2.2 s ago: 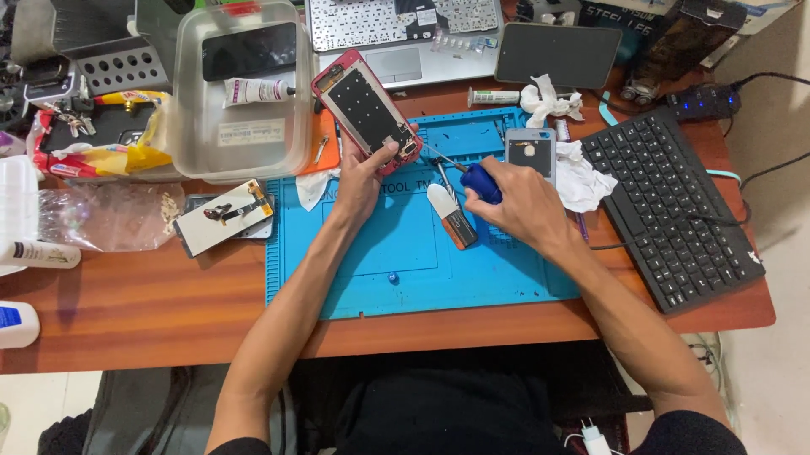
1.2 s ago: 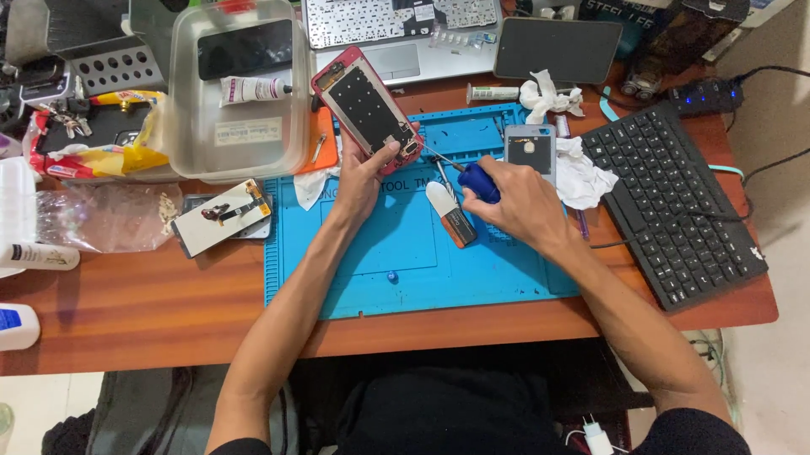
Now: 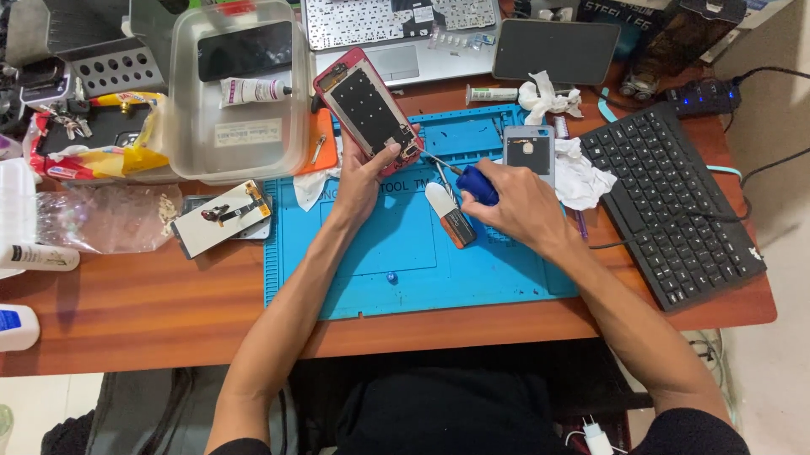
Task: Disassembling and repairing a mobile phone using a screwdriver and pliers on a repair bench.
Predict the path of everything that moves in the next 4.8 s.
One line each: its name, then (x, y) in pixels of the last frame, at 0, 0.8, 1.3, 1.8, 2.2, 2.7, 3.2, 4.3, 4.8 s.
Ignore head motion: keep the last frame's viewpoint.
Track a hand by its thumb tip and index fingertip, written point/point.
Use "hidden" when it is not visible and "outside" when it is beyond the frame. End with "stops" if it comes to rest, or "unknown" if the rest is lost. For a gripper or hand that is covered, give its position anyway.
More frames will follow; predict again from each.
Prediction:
left hand: (401, 147)/(372, 108) (401, 147)/(372, 109) (386, 145)/(352, 106) (387, 144)/(356, 110) (384, 141)/(356, 110) (388, 144)/(357, 108) (389, 144)/(355, 108) stops

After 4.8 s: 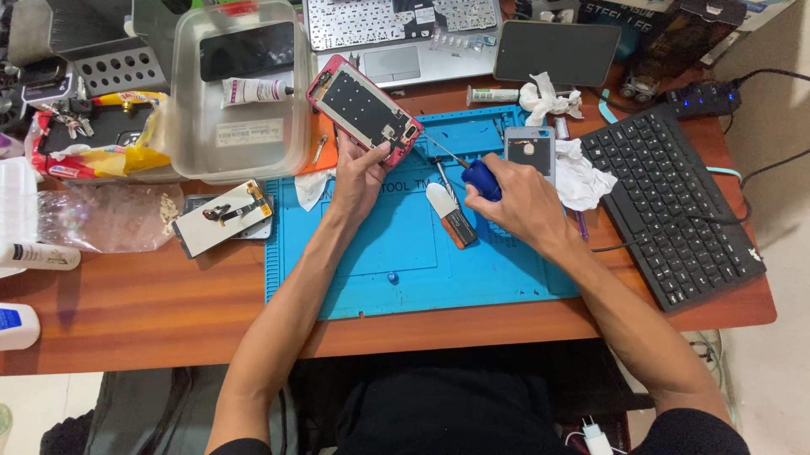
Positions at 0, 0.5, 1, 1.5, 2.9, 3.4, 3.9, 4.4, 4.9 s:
right hand: (465, 186)/(481, 171) (463, 188)/(478, 171) (460, 190)/(474, 174) (461, 188)/(477, 173) (456, 196)/(470, 178) (456, 195)/(470, 179) (454, 199)/(468, 182) stops

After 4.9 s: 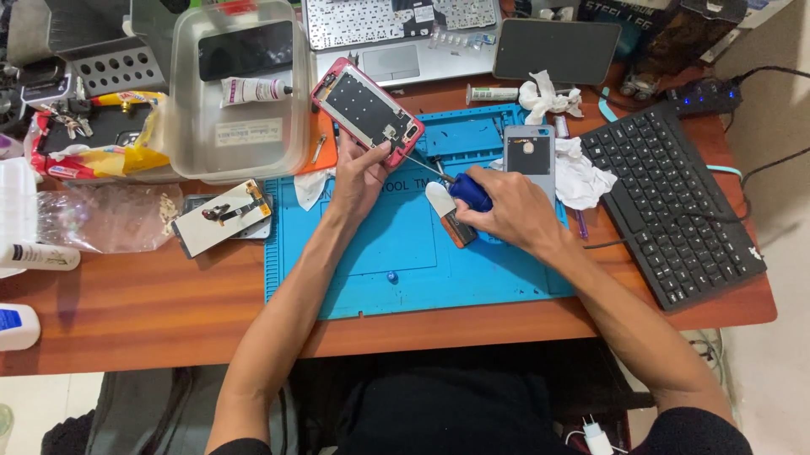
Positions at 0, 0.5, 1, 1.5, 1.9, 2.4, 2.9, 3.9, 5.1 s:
red phone frame: (367, 112) (366, 113) (368, 110) (368, 111) (373, 112) (374, 118) (396, 155) (394, 164) (394, 164)
left hand: (387, 145)/(361, 109) (389, 145)/(363, 109) (389, 146)/(359, 107) (389, 149)/(358, 107) (393, 153)/(361, 105) (384, 147)/(369, 107) (397, 139)/(403, 142) (418, 171)/(418, 166) (399, 178)/(398, 178)
right hand: (453, 202)/(465, 185) (452, 202)/(463, 183) (457, 194)/(470, 169) (456, 192)/(470, 169) (457, 193)/(470, 170) (459, 189)/(474, 167) (463, 186)/(480, 165) (454, 203)/(461, 174) (465, 203)/(471, 169)

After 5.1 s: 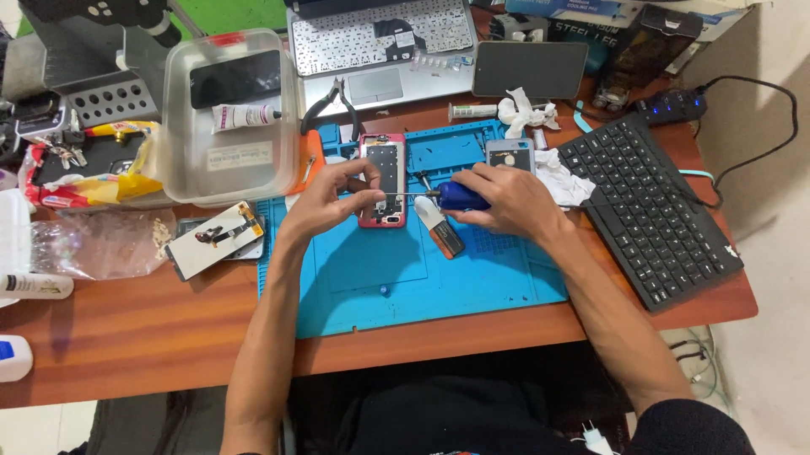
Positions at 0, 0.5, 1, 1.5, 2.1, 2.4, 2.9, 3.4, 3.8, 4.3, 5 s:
blue electric rotary tool: (473, 196) (474, 193) (474, 194) (481, 190) (477, 193) (479, 191) (482, 189) (510, 163) (483, 184) (485, 169) (495, 146)
left hand: (385, 194)/(384, 193) (380, 199)/(382, 201) (382, 203)/(381, 205) (396, 198)/(390, 181) (393, 191)/(390, 187) (392, 192)/(392, 189) (387, 189)/(391, 193) (350, 170)/(348, 168) (343, 157)/(356, 151) (336, 159)/(353, 140) (367, 161)/(362, 148)
right hand: (451, 215)/(455, 183) (456, 214)/(454, 180) (459, 210)/(455, 178) (460, 209)/(465, 176) (455, 213)/(460, 180) (461, 211)/(465, 177) (467, 208)/(468, 174) (484, 182)/(496, 147) (458, 200)/(470, 169) (466, 181)/(479, 149) (488, 156)/(497, 127)

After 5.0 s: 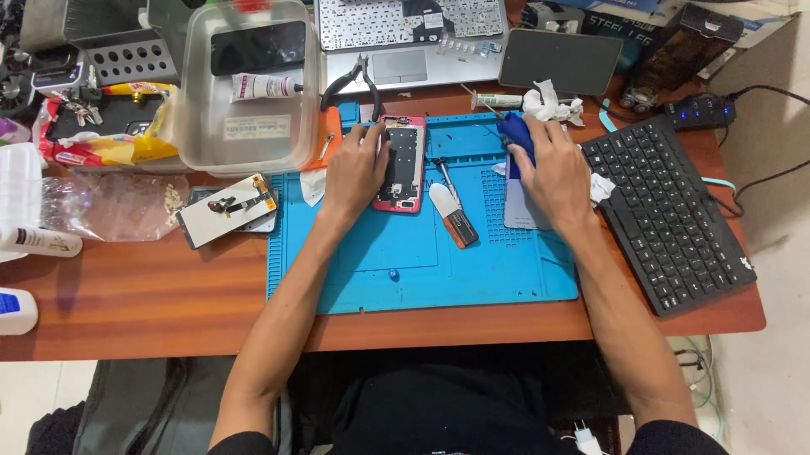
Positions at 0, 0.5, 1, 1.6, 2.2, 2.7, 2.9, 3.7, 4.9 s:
red phone frame: (400, 164) (401, 164) (401, 163) (389, 141) (364, 132) (361, 134) stops
blue electric rotary tool: (520, 136) (535, 125) (544, 137) stops
left hand: (388, 143)/(384, 129) (404, 149)/(392, 131) (428, 174)/(399, 127) (404, 147)/(393, 110) (363, 127)/(365, 106) (359, 126)/(368, 106) stops
right hand: (512, 146)/(524, 118) (527, 131)/(534, 106) (480, 149)/(478, 143) (474, 148)/(474, 146) (449, 137)/(451, 137) (442, 133)/(450, 134) (417, 128)/(421, 128) (442, 145)/(440, 142) (433, 183)/(438, 159)

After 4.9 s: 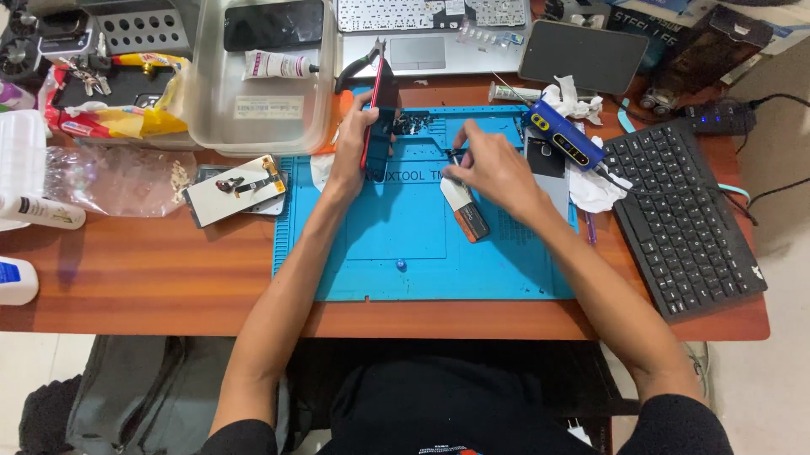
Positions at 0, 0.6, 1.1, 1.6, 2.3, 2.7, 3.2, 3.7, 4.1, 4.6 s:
red phone frame: (378, 119) (430, 140) (465, 190) (461, 189) (456, 185) stops
slim metal screwdriver: (459, 172) (538, 146) (563, 122) (514, 166) (547, 150) (545, 141) (529, 138) (513, 140) (507, 143) (506, 136)
flat pry blade with orange-black grip: (466, 210) (512, 163) (497, 167) (492, 167) (531, 137) (524, 143) hidden hidden hidden hidden
left hand: (375, 107)/(387, 92) (438, 166)/(440, 115) (455, 221)/(483, 179) (451, 221)/(481, 180) (434, 200)/(467, 171) (452, 205)/(466, 168) (451, 212)/(449, 165) (454, 223)/(456, 160) (449, 224)/(469, 194) (449, 226)/(445, 220)
right hand: (448, 174)/(455, 150) (545, 112)/(530, 123) (570, 99)/(546, 114) (498, 184)/(513, 176) (531, 156)/(555, 144) (527, 140)/(547, 136) (523, 134)/(520, 126) (507, 142)/(512, 131) (499, 143)/(512, 134) (496, 139)/(521, 104)

